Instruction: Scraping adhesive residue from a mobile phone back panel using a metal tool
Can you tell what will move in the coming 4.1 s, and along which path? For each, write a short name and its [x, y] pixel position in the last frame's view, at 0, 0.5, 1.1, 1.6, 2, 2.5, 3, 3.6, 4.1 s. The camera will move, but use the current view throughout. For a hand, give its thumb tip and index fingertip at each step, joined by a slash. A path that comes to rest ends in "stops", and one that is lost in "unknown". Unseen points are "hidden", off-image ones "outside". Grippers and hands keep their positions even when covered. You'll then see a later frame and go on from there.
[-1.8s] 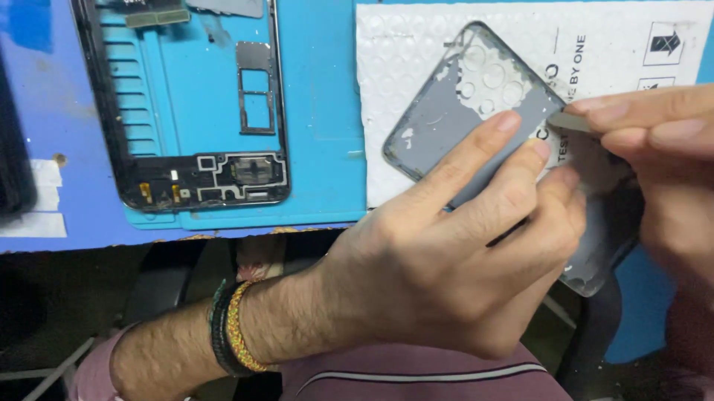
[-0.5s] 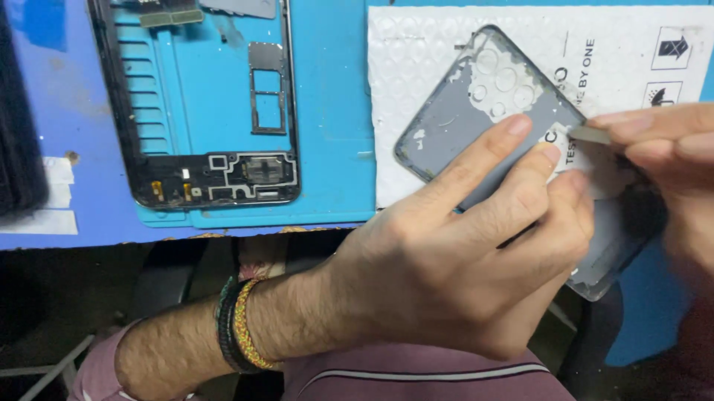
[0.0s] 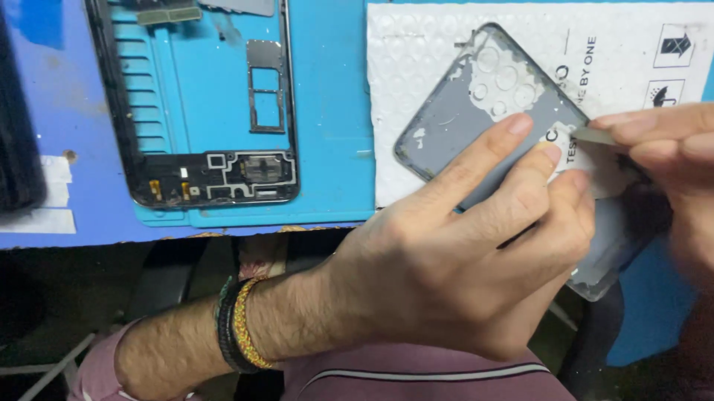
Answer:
flat metal scraping tool: [605, 138] [601, 137] [594, 128] [589, 122] [597, 128] [589, 126] [588, 125] [595, 129] [593, 131]
right hand: [663, 139]/[658, 146] [659, 137]/[630, 143] [655, 128]/[644, 135] [647, 125]/[647, 124] [659, 131]/[652, 140] [651, 136]/[655, 138] [649, 124]/[635, 138] [649, 127]/[621, 124] [643, 138]/[629, 136]

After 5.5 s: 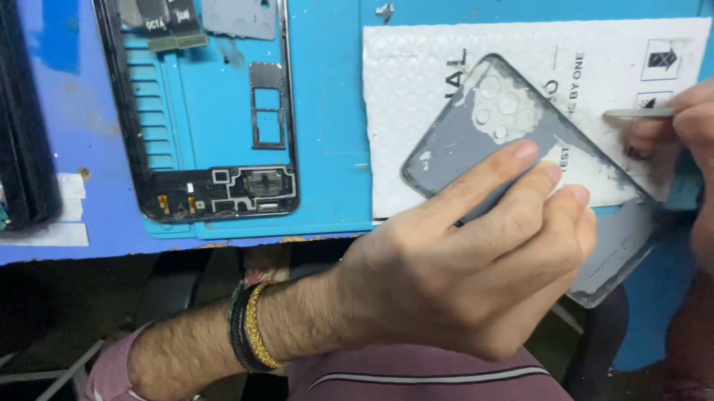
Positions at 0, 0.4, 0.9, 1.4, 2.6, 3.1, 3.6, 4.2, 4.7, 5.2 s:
flat metal scraping tool: [652, 113] [637, 102] [608, 149] [610, 136] [616, 136] [612, 135] [612, 136] [595, 126] [603, 130] [594, 127]
gray and clear phone back panel: [532, 179] [585, 179] [566, 187] [543, 189] [530, 188] stops
left hand: [591, 234]/[581, 207] [630, 279]/[654, 204] [586, 252]/[606, 194] [551, 252]/[577, 186] [544, 246]/[565, 191] [541, 244]/[563, 187] [546, 246]/[567, 193] [546, 258]/[567, 199] [550, 257]/[572, 195] [550, 255]/[576, 196]
right hand: [694, 112]/[679, 120] [699, 95]/[673, 110] [654, 142]/[626, 149] [656, 138]/[617, 134] [677, 139]/[640, 133] [670, 140]/[632, 135] [677, 139]/[636, 134] [650, 121]/[613, 117] [664, 121]/[626, 133] [643, 122]/[611, 129]

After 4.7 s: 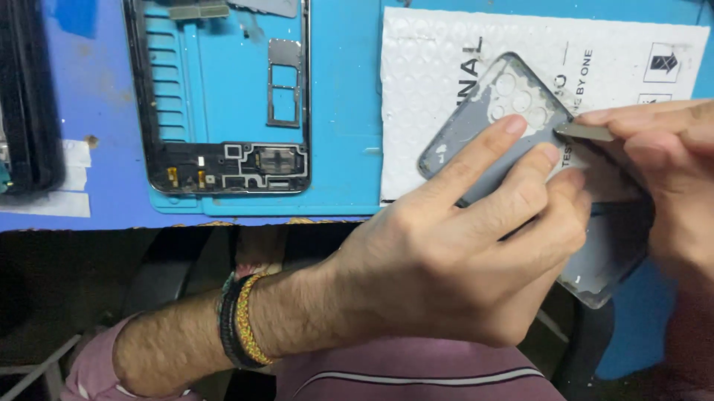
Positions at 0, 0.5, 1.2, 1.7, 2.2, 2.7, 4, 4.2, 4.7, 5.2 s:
left hand: [554, 241]/[574, 186] [554, 239]/[578, 186] [556, 240]/[573, 185] [558, 239]/[578, 186] [556, 242]/[573, 193] [557, 239]/[574, 186] [554, 235]/[575, 186] [557, 235]/[578, 185] [566, 229]/[579, 182] [568, 231]/[585, 180]
right hand: [656, 126]/[620, 137] [637, 127]/[606, 133] [644, 125]/[621, 135] [654, 130]/[628, 139] [638, 134]/[608, 134] [642, 131]/[610, 137] [646, 126]/[609, 122] [659, 141]/[627, 146] [647, 132]/[627, 134] [634, 134]/[611, 142]

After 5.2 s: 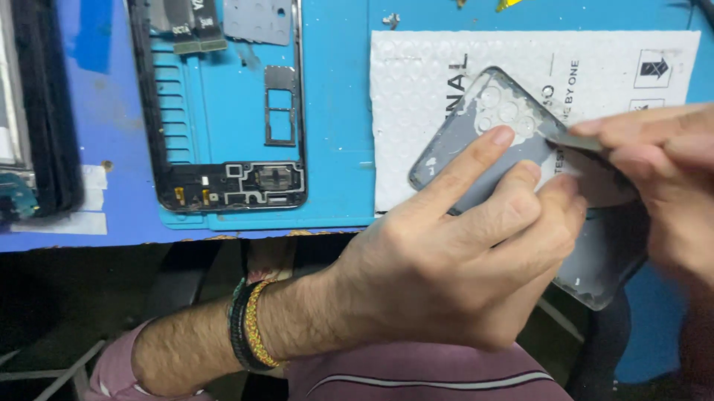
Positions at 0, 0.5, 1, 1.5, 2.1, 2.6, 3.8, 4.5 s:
flat metal scraping tool: [590, 145] [595, 143] [596, 139] [606, 139] [580, 131] [577, 129] [604, 150] [590, 132]
right hand: [630, 138]/[609, 147] [642, 135]/[617, 155] [638, 130]/[609, 152] [662, 141]/[625, 142] [614, 120]/[598, 126] [614, 121]/[589, 128] [651, 152]/[639, 151] [625, 129]/[611, 143]

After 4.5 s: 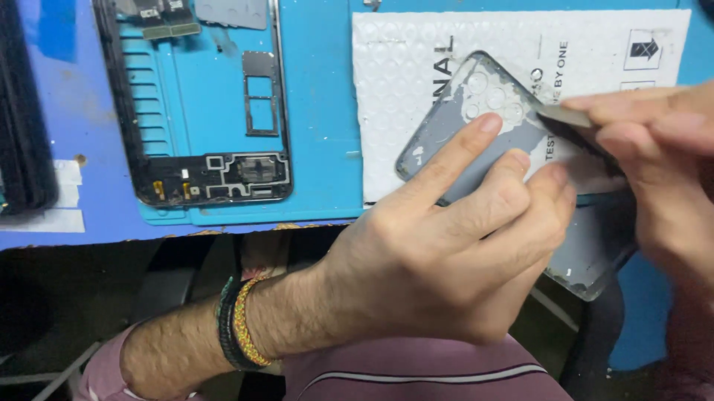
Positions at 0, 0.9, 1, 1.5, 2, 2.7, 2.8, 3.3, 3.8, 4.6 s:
flat metal scraping tool: [579, 119] [585, 122] [579, 119] [575, 125] [582, 139] [581, 135] [580, 129] [578, 123] [573, 123] [586, 130]
right hand: [613, 115]/[600, 130] [628, 125]/[602, 125] [620, 122]/[619, 125] [621, 135]/[625, 126] [641, 146]/[668, 146] [638, 144]/[672, 144] [632, 128]/[622, 135] [623, 121]/[609, 127] [625, 121]/[620, 117] [635, 124]/[620, 130]

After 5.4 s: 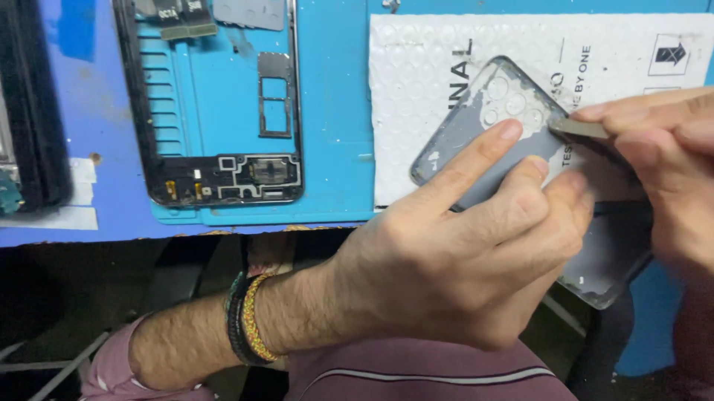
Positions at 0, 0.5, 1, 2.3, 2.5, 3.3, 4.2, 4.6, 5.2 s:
flat metal scraping tool: [594, 130] [593, 130] [588, 120] [590, 131] [592, 124] [599, 171] [609, 159] [613, 153] [637, 169]
gray and clear phone back panel: [539, 182] [540, 182] [539, 182] [539, 180] [542, 183] [549, 172] [527, 174] stops
left hand: [559, 245]/[581, 186] [552, 245]/[579, 188] [560, 243]/[581, 188] [555, 245]/[580, 187] [563, 241]/[584, 185] [591, 206]/[588, 185] [542, 225]/[555, 198] [542, 224]/[557, 192] [556, 204]/[557, 187]
right hand: [654, 131]/[654, 124] [634, 125]/[611, 123] [632, 115]/[653, 127] [634, 139]/[663, 137] [635, 122]/[637, 127] [656, 177]/[638, 176] unknown

